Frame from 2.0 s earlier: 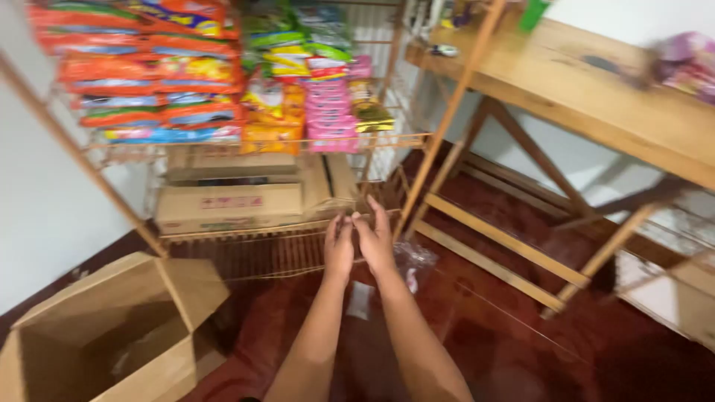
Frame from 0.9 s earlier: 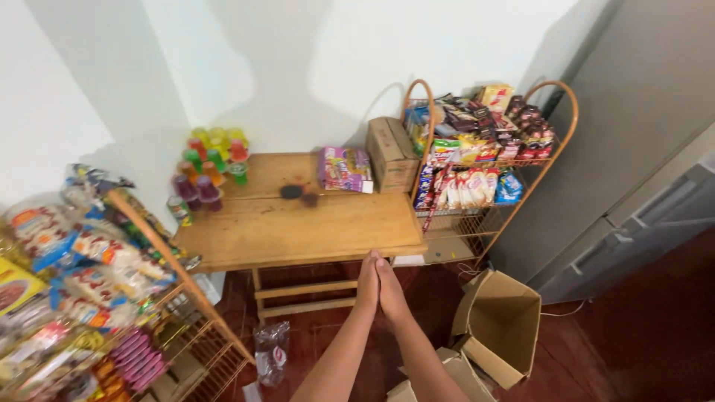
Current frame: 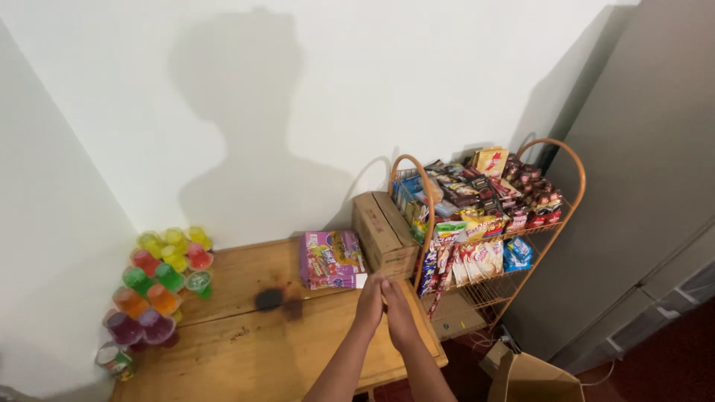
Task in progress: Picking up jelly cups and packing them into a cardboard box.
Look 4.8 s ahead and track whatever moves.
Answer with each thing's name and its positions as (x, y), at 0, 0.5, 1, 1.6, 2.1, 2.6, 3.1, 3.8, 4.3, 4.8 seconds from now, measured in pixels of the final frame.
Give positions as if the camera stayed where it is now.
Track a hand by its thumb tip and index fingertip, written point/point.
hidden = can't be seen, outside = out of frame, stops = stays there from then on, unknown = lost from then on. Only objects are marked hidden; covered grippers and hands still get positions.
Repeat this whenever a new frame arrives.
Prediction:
brown cardboard box: (383, 227) (383, 227) (402, 224) (353, 238) (309, 298) (305, 265) stops
small green and yellow sachet: hidden hidden hidden (419, 247) (419, 247) (419, 247) (411, 244) (420, 217) stops
left hand: (378, 274)/(387, 275) (387, 248)/(383, 257) (403, 241)/(393, 254) (365, 267)/(343, 263) (278, 321)/(265, 334) (354, 268)/(349, 255) (412, 239)/(406, 224) (413, 217)/(419, 217) (420, 214)/(422, 217) (419, 218)/(424, 220)
right hand: (388, 281)/(377, 275) (418, 250)/(414, 256) (420, 247)/(417, 262) (396, 266)/(399, 263) (354, 304)/(362, 311) (385, 269)/(389, 270) (459, 194)/(464, 194) (424, 191)/(439, 194) (429, 197)/(445, 204) (432, 198)/(444, 207)

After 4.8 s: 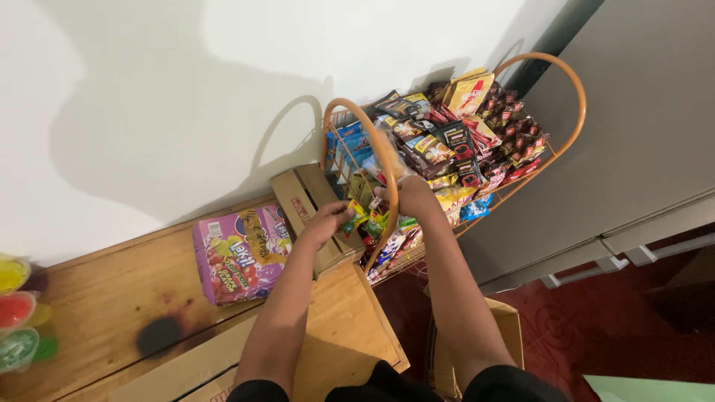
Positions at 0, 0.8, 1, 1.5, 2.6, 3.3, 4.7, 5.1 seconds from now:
brown cardboard box: (190, 375) (190, 375) (190, 375) (190, 375) (198, 396) outside (237, 382) (231, 395)
small green and yellow sachet: (359, 209) (359, 201) (359, 199) (375, 208) stops
left hand: (353, 210)/(358, 208) (353, 203)/(353, 197) (354, 202)/(353, 195) (327, 234)/(323, 226) outside outside outside outside
right hand: (375, 193)/(390, 201) (381, 189)/(381, 195) (372, 189)/(379, 199) (404, 225)/(399, 229) (274, 363)/(273, 338) outside/(255, 369) (301, 339)/(313, 328) (278, 353)/(289, 333)

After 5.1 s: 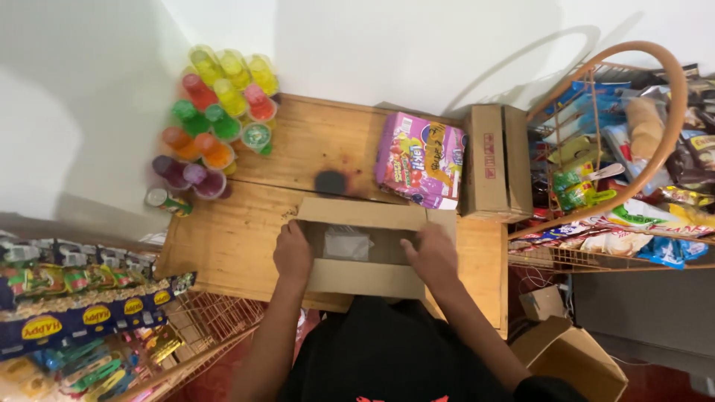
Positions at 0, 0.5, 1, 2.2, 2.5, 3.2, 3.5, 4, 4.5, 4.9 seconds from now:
brown cardboard box: (363, 248) (362, 239) (363, 251) (366, 231) (359, 234) stops
brown cardboard box: (497, 162) (497, 162) (497, 162) (497, 162) (497, 162) (507, 158) (512, 162) (510, 160) (501, 162) (499, 156)
small white plastic packet: (346, 245) (346, 245) (346, 245) (358, 233) (416, 222) (539, 220) (536, 209) (524, 191) hidden hidden
left hand: (299, 237)/(294, 225) (316, 233)/(321, 213) (327, 246)/(318, 204) (343, 263)/(336, 244) (394, 227)/(387, 212) (498, 219)/(506, 191) (504, 213)/(521, 201) (499, 214)/(507, 186) (490, 206)/(489, 179) (479, 200)/(472, 194)
right hand: (403, 243)/(420, 235) (374, 221)/(377, 194) (379, 217)/(376, 204) (371, 243)/(382, 235) (430, 237)/(440, 231) (522, 249)/(531, 236) (515, 239)/(526, 224) (502, 215)/(512, 199) (506, 195)/(504, 185) (481, 247)/(480, 247)

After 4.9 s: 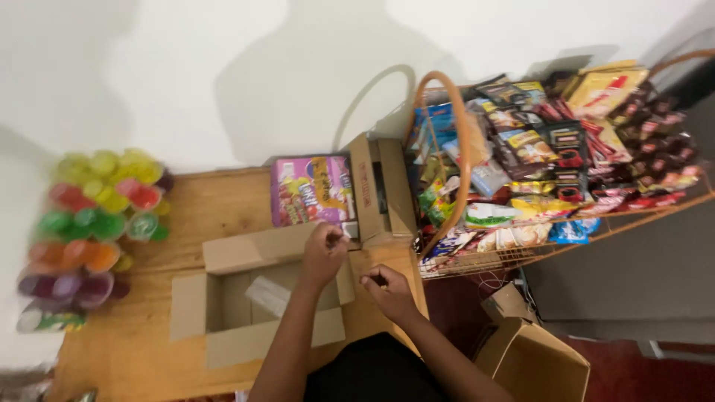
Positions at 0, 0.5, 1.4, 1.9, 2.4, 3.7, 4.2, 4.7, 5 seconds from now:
small white plastic packet: (269, 295) (275, 295) (288, 272) (330, 182) stops
purple jelly cup: (84, 290) (84, 290) (84, 290) (84, 290) (84, 290) (60, 291) (196, 297) (255, 298) (253, 310)
left hand: (345, 238)/(339, 234) (275, 305)/(250, 281) (245, 264)/(240, 246) (247, 273)/(252, 261) (188, 279)/(198, 271) (28, 302)/(59, 289) (176, 298)/(187, 297) (246, 318)/(249, 304) (230, 315)/(232, 316)
right hand: (366, 281)/(366, 282) (295, 307)/(299, 295) (282, 279)/(287, 280) (288, 264)/(286, 269) (241, 287)/(241, 291) (51, 270)/(61, 281) (191, 314)/(201, 281) (250, 321)/(254, 287) (248, 318)/(253, 300)

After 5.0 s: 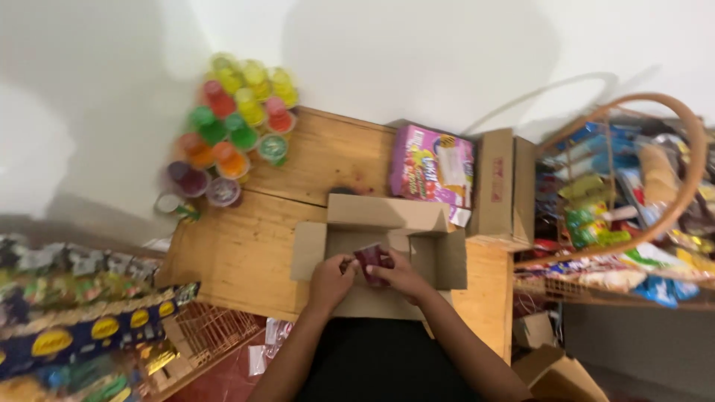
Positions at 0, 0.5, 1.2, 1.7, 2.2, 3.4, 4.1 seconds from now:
purple jelly cup: (372, 264) (345, 247) (336, 241) (332, 243) (332, 267) stops
left hand: (356, 262)/(352, 262) (327, 257)/(322, 233) (318, 248)/(320, 226) (321, 242)/(318, 224) (309, 245)/(314, 231) (253, 189)/(260, 190) (268, 162)/(261, 150)
right hand: (370, 270)/(369, 253) (351, 244)/(360, 244) (341, 248)/(346, 239) (344, 238)/(345, 239) (346, 256)/(349, 256) (278, 167)/(279, 174) (284, 147)/(285, 143)

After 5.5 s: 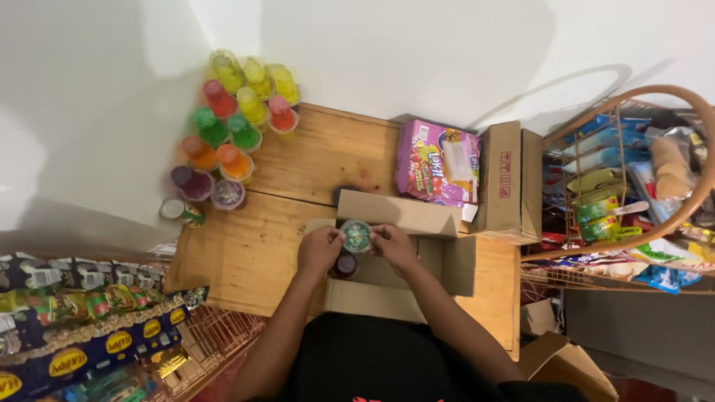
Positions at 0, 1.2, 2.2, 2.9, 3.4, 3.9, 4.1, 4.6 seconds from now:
red jelly cup: (281, 116) (281, 116) (281, 116) (281, 116) (304, 115) (318, 127) (338, 157) (393, 220)
left hand: (345, 236)/(338, 236) (348, 247)/(342, 226) (336, 254)/(330, 236) (294, 152)/(288, 144) (302, 126)/(288, 107) (297, 131)/(306, 135) (308, 132)/(321, 137) (387, 205)/(391, 202)
right hand: (373, 234)/(369, 232) (369, 242)/(368, 237) (362, 258)/(355, 252) (315, 135)/(313, 136) (315, 87)/(305, 98) (321, 115)/(320, 105) (343, 152)/(347, 131) (399, 241)/(399, 212)

